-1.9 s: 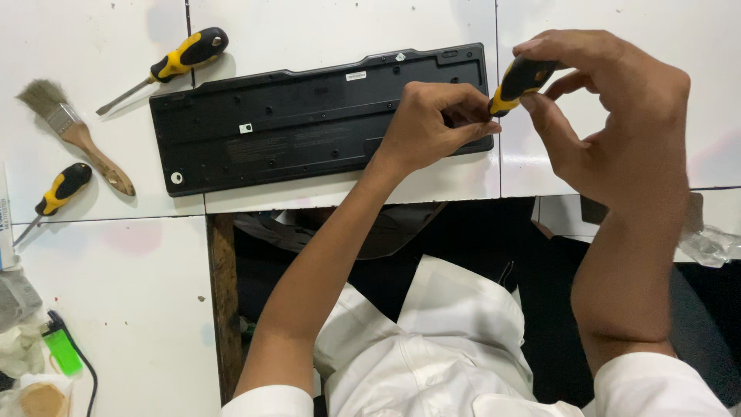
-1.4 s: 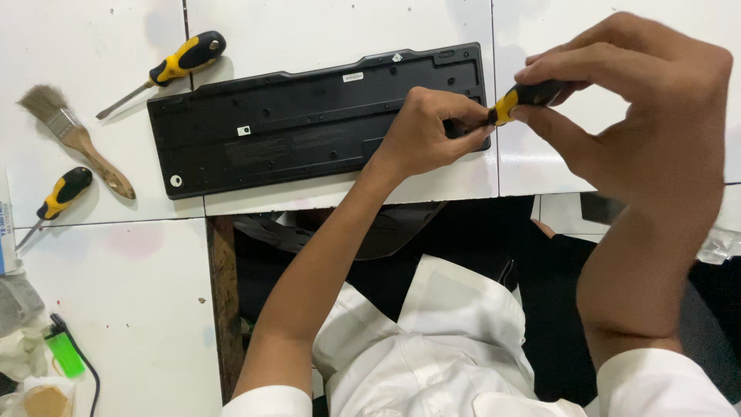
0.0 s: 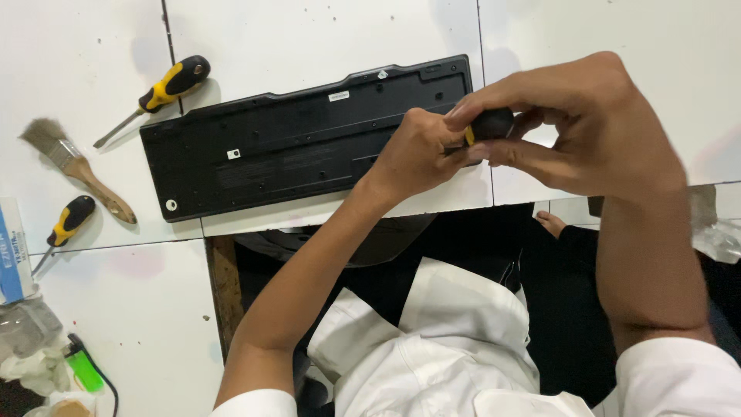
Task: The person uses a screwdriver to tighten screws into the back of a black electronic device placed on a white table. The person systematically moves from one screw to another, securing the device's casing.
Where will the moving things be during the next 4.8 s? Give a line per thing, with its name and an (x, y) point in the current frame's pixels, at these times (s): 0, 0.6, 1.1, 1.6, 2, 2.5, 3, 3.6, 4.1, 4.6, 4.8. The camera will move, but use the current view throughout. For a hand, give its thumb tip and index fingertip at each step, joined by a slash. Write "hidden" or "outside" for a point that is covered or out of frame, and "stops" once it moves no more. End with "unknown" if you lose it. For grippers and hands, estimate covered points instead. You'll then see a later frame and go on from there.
yellow and black screwdriver: (484, 127) (503, 136) (519, 145) (503, 153) (518, 113) (508, 129) (507, 150) (505, 136) (491, 141) (493, 158) (499, 132)
left hand: (471, 147)/(443, 158) (474, 136)/(450, 155) (485, 153)/(477, 146) (481, 156)/(480, 143) (488, 148)/(490, 134) (484, 151)/(482, 146) (482, 153)/(483, 148) (482, 151)/(478, 151) (478, 150)/(477, 150) (482, 161)/(483, 149) (480, 152)/(473, 156)
right hand: (465, 161)/(455, 120) (458, 82)/(479, 156) (534, 159)/(509, 138) (491, 190)/(498, 135) (502, 143)/(543, 89) (537, 144)/(525, 97) (521, 185)/(527, 140) (531, 162)/(527, 102) (512, 167)/(510, 118) (498, 194)/(509, 143) (519, 164)/(515, 113)

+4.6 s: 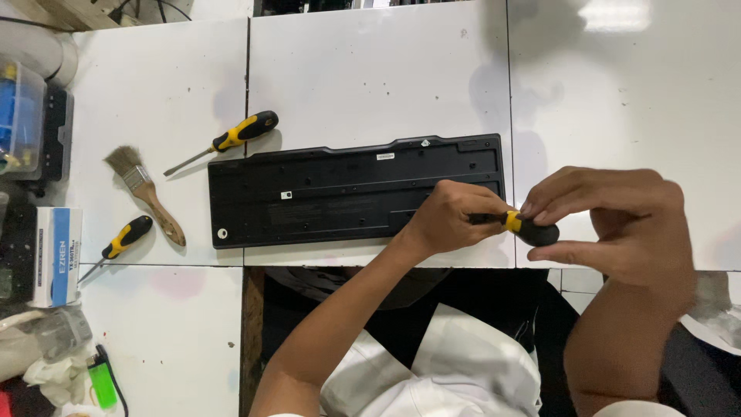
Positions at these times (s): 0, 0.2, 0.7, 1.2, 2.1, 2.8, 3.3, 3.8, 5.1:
yellow and black screwdriver: (526, 226) (532, 205) (541, 203) (545, 207) (531, 210) (541, 198) (530, 108) stops
left hand: (513, 226)/(514, 216) (511, 218)/(504, 221) (513, 217)/(519, 214) (513, 217)/(520, 209) (512, 221)/(514, 215) (517, 214)/(518, 200) (508, 142)/(515, 123) (506, 140)/(513, 122) (503, 136)/(513, 123)
right hand: (534, 260)/(545, 218) (552, 236)/(552, 193) (555, 243)/(562, 208) (546, 230)/(570, 196) (515, 231)/(559, 202) (537, 218)/(560, 181) (529, 116)/(568, 82) (524, 108)/(562, 74) (520, 111)/(541, 74)

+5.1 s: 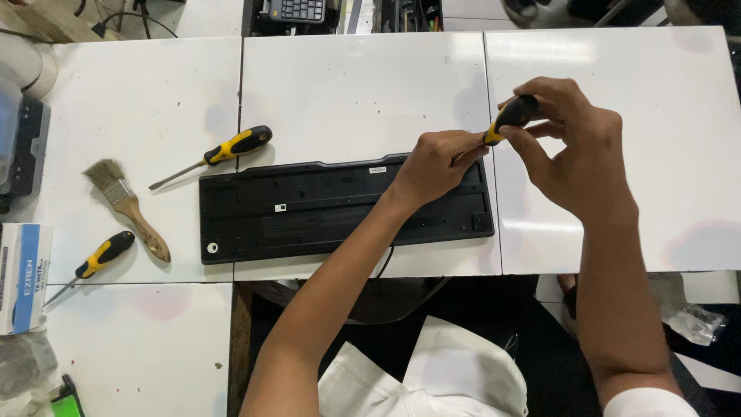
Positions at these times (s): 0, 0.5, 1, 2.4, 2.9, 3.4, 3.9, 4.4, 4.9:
yellow and black screwdriver: (506, 122) (508, 117) (512, 122) (514, 121) (512, 117) (522, 124) (527, 122) (530, 130) (523, 125)
left hand: (485, 151)/(494, 140) (487, 151)/(492, 145) (486, 153)/(492, 141) (507, 149)/(491, 143) (500, 152)/(503, 143) (500, 157)/(502, 149) (501, 154)/(495, 157) (503, 158)/(505, 155) (500, 157)/(497, 158)
right hand: (503, 127)/(522, 95) (510, 114)/(512, 80) (514, 121)/(517, 91) (509, 106)/(521, 90) (516, 92)/(532, 80) (538, 116)/(537, 88) (567, 119)/(555, 84) (559, 99)/(586, 102) (531, 106)/(544, 93)

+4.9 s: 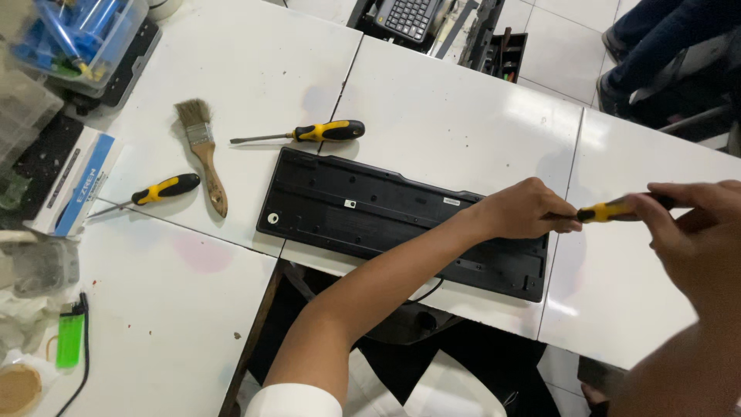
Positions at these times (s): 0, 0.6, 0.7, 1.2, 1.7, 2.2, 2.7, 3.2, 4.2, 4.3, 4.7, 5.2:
left hand: (577, 231)/(570, 231) (577, 232)/(565, 230) (578, 231)/(570, 231) (581, 233)/(583, 220) (582, 233)/(577, 224) (583, 234)/(574, 221) (581, 232)/(572, 222) (575, 233)/(572, 227) (572, 231)/(580, 227) (574, 231)/(577, 227) stops
right hand: (632, 197)/(649, 190) (614, 203)/(653, 201) (625, 210)/(649, 181) (619, 205)/(649, 192) (638, 213)/(653, 190) (637, 214)/(659, 192) (640, 223)/(654, 191) (622, 200)/(672, 217) (599, 202)/(646, 196) (597, 193)/(662, 207) (612, 220)/(629, 192) (600, 188)/(631, 202)

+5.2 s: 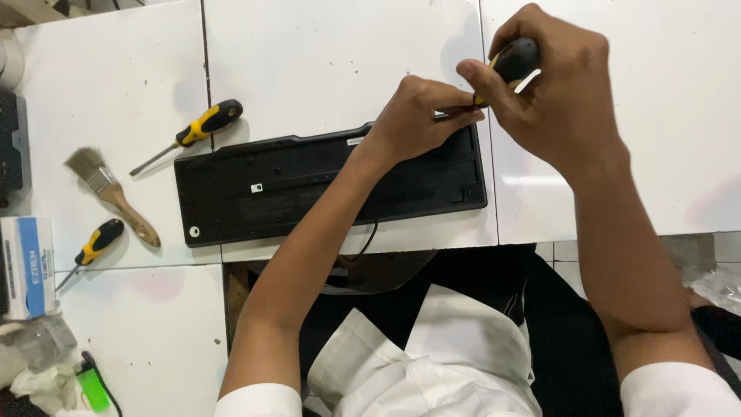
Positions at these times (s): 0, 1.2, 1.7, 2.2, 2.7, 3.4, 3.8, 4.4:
yellow and black screwdriver: (502, 72) (398, 64) (397, 65) (398, 74) (389, 88) (389, 72) (398, 80) (395, 70)
left hand: (484, 114)/(477, 112) (390, 114)/(385, 108) (392, 116)/(386, 110) (397, 117)/(386, 109) (392, 116)/(387, 111) (394, 117)/(391, 118) (397, 118)/(398, 115) (397, 117)/(397, 114)
right hand: (461, 56)/(503, 56) (351, 64)/(390, 52) (350, 67)/(393, 53) (341, 70)/(388, 65) (374, 105)/(355, 72) (362, 78)/(385, 54) (379, 91)/(374, 69) (374, 80)/(387, 59)

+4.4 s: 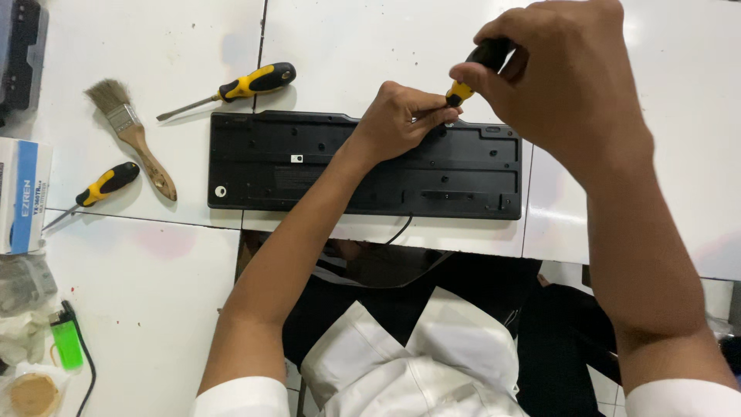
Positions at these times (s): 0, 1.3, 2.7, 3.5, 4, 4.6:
yellow and black screwdriver: (475, 72) (460, 66) (458, 71) (449, 74) (451, 77) (448, 68)
left hand: (460, 118)/(456, 116) (457, 102)/(454, 107) (451, 117)/(449, 114) (440, 117)/(443, 110) stops
right hand: (458, 76)/(478, 58) (473, 75)/(472, 75) (454, 76)/(470, 5) (394, 52)/outside (388, 35)/outside (390, 40)/outside

